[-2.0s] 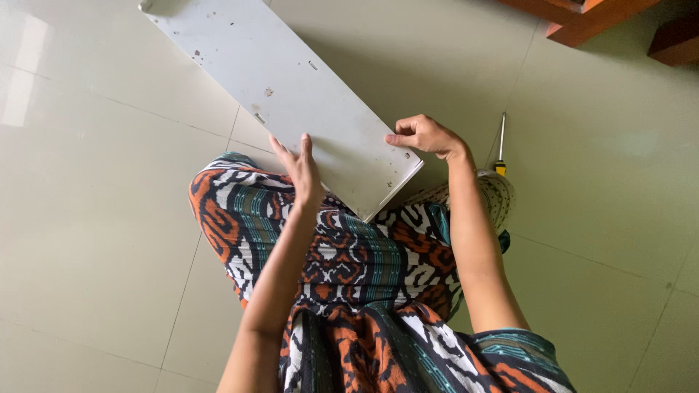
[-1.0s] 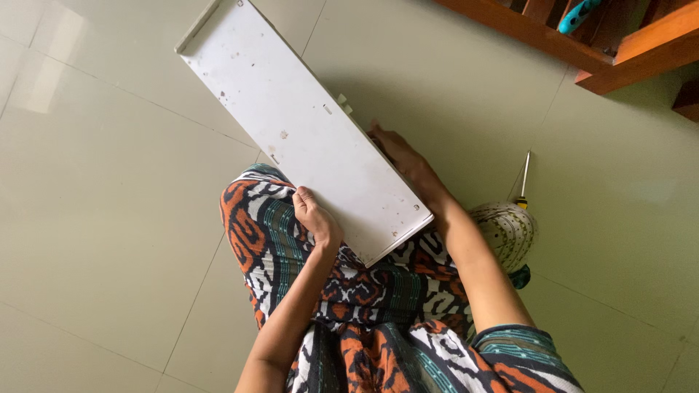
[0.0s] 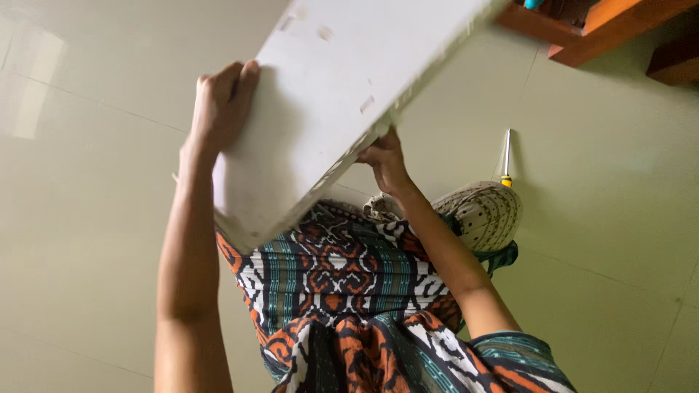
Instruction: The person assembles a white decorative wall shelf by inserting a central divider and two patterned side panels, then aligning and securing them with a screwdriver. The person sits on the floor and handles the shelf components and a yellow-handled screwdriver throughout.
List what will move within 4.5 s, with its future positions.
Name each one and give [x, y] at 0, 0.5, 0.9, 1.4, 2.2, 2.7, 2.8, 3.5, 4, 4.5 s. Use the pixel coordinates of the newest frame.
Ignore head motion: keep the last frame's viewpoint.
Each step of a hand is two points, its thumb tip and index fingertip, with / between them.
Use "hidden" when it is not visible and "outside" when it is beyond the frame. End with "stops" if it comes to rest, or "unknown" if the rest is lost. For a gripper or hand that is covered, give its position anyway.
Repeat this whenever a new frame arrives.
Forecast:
white decorative wall shelf with patterned doors: [344, 93] [382, 97] [369, 107] [367, 111] [360, 107] [360, 102] [359, 100] [347, 87] [352, 100] [353, 112]
left hand: [253, 66]/[252, 92] [332, 37]/[315, 49] [323, 62]/[321, 60] [343, 152]/[339, 145] [356, 170]/[352, 155] [336, 190]/[333, 183] [324, 192]/[321, 187] [271, 188]/[268, 184] [220, 223]/[215, 224] [158, 230]/[134, 241]
right hand: [368, 152]/[377, 121] [356, 158]/[355, 148] [343, 166]/[346, 160] [344, 165]/[341, 166] [351, 162]/[344, 160] [361, 169]/[361, 167] [365, 146]/[379, 135] [424, 142]/[431, 152] [355, 125]/[361, 128] [360, 145]/[363, 145]

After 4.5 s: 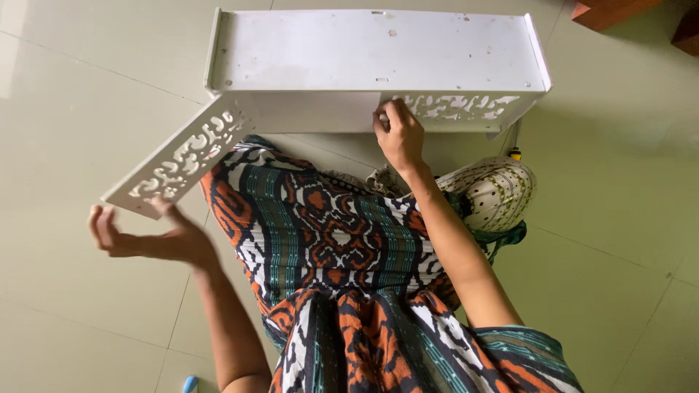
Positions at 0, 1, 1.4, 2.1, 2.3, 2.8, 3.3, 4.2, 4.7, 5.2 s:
white decorative wall shelf with patterned doors: [378, 72] [378, 66] [378, 72] [373, 104] [372, 113] [384, 104] [386, 89] [378, 82] [376, 82] [382, 80]
left hand: [158, 195]/[130, 206] [367, 70]/[375, 55] [361, 66]/[378, 55] [359, 59]/[367, 57] [355, 66]/[365, 64] [371, 89]/[374, 83] [363, 110]/[360, 107] [375, 98]/[376, 87] [376, 94]/[383, 94] [354, 97]/[346, 90]
right hand: [377, 111]/[381, 111] [504, 205]/[514, 200] [631, 178]/[640, 185] [428, 132]/[420, 132] [430, 138]/[416, 138] [412, 111]/[415, 95] [407, 94]/[403, 90] [402, 92]/[397, 80] [402, 94]/[394, 81] [394, 97]/[397, 82]

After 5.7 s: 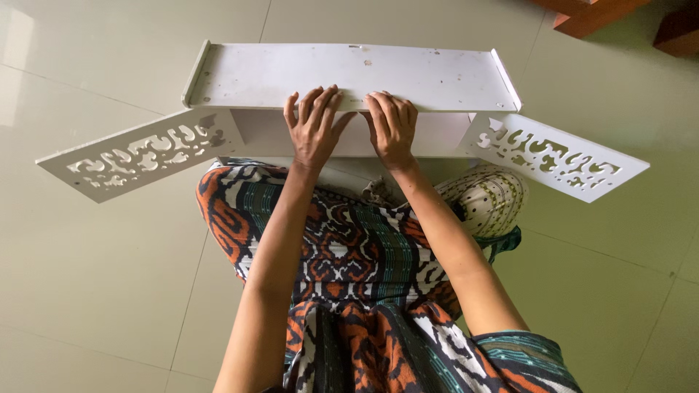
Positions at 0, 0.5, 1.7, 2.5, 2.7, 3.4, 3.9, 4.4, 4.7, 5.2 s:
left hand: [353, 113]/[338, 95] [343, 108]/[338, 96] [218, 115]/[196, 99] [210, 125]/[172, 120] [208, 122]/[171, 117] [210, 122]/[173, 118] [213, 118]/[176, 118] [121, 147]/[51, 153] [98, 180]/[81, 173] [246, 247]/[213, 207]
right hand: [369, 105]/[370, 95] [369, 106]/[369, 98] [363, 106]/[371, 95] [593, 138]/[636, 120] [608, 187]/[649, 170] [457, 215]/[483, 201] [359, 144]/[366, 138] [369, 138]/[361, 131] stops

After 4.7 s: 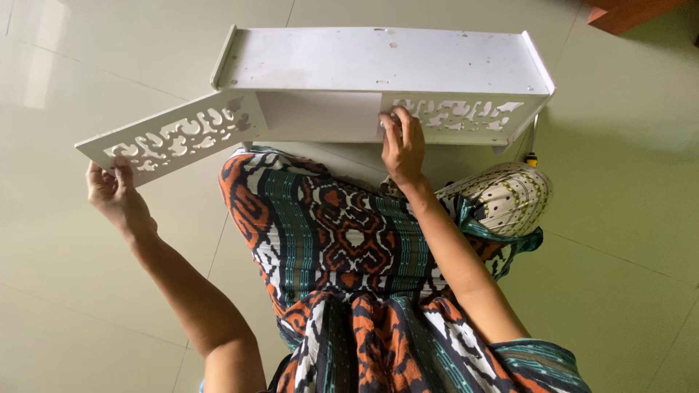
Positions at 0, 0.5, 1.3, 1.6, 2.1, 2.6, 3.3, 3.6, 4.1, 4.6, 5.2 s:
white decorative wall shelf with patterned doors: [382, 83] [384, 83] [383, 84] [384, 83] [385, 85] [392, 66] [400, 63] [399, 64] [400, 66] [399, 69] [401, 81]
left hand: [120, 156]/[103, 148] [264, 229]/[233, 187] [358, 120]/[356, 110] [356, 114]/[358, 97] [349, 103]/[350, 76] [239, 104]/[236, 97] [261, 115]/[259, 115] [256, 98]/[253, 89] [274, 101]/[263, 85] [259, 79]/[228, 55] [264, 79]/[248, 45]
right hand: [391, 122]/[385, 113] [391, 124]/[385, 113] [388, 128]/[386, 112] [384, 127]/[386, 112] [402, 92]/[410, 76] [420, 26]/[411, 23] [413, 19]/[412, 14] [386, 27]/[383, 9] [282, 81]/[282, 56] [287, 56]/[289, 38] [297, 46]/[292, 44]

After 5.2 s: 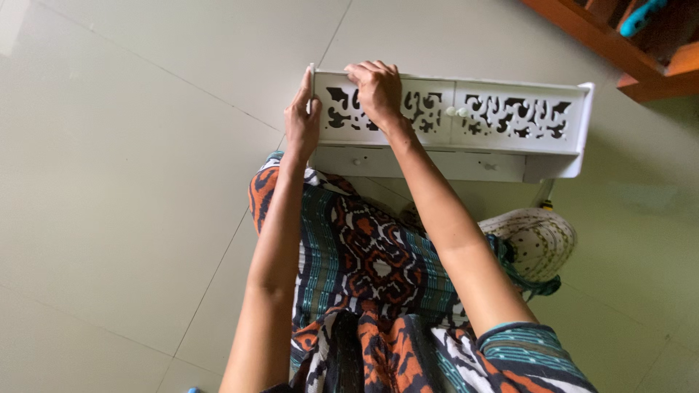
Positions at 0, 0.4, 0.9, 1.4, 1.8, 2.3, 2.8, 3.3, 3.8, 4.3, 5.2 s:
white decorative wall shelf with patterned doors: [448, 122] [447, 120] [420, 118] [407, 104] [405, 106] [403, 111] [399, 111] [407, 108] [400, 108] [395, 115] [418, 101]
left hand: [316, 100]/[307, 67] [330, 86]/[320, 53] [505, 103]/[520, 74] [538, 106]/[547, 74] [535, 106]/[541, 77] [527, 135]/[535, 81] [522, 147]/[525, 85] [507, 156]/[535, 80] [506, 155]/[532, 80] [508, 152]/[517, 80] [287, 81]/[283, 66]
right hand: [352, 74]/[347, 71] [478, 73]/[486, 49] [569, 117]/[570, 114] [548, 107]/[561, 82] [542, 107]/[552, 86] [551, 99]/[546, 90] [535, 102]/[529, 97] [550, 93]/[540, 87] [550, 92]/[533, 95] [531, 98]/[526, 88] [543, 104]/[567, 90]

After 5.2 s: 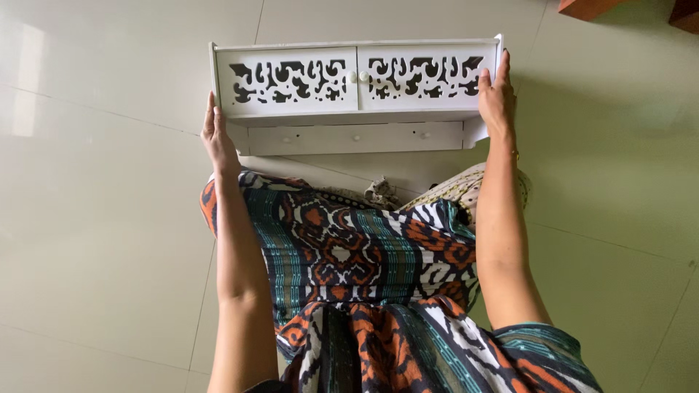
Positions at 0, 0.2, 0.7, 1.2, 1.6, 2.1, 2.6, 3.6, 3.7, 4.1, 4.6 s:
white decorative wall shelf with patterned doors: [357, 96] [357, 95] [363, 91] [356, 81] [357, 78] [360, 73] [360, 73] [358, 70] [361, 67] [356, 63] [367, 63]
left hand: [217, 107]/[212, 92] [218, 106]/[212, 89] [213, 124]/[212, 112] [234, 123]/[220, 106] [238, 135]/[237, 127] [237, 137]/[240, 130] [243, 143]/[242, 140] [243, 143]/[237, 144] [245, 142]/[242, 142] [291, 140]/[288, 109] [302, 140]/[292, 107]
right hand: [484, 72]/[507, 52] [481, 74]/[510, 53] [499, 81]/[497, 89] [486, 82]/[495, 72] [479, 102]/[485, 84] [486, 104]/[494, 80] [489, 109]/[488, 106] [461, 132]/[465, 135] [451, 123]/[456, 126] [362, 129]/[357, 104] [331, 130]/[315, 109]

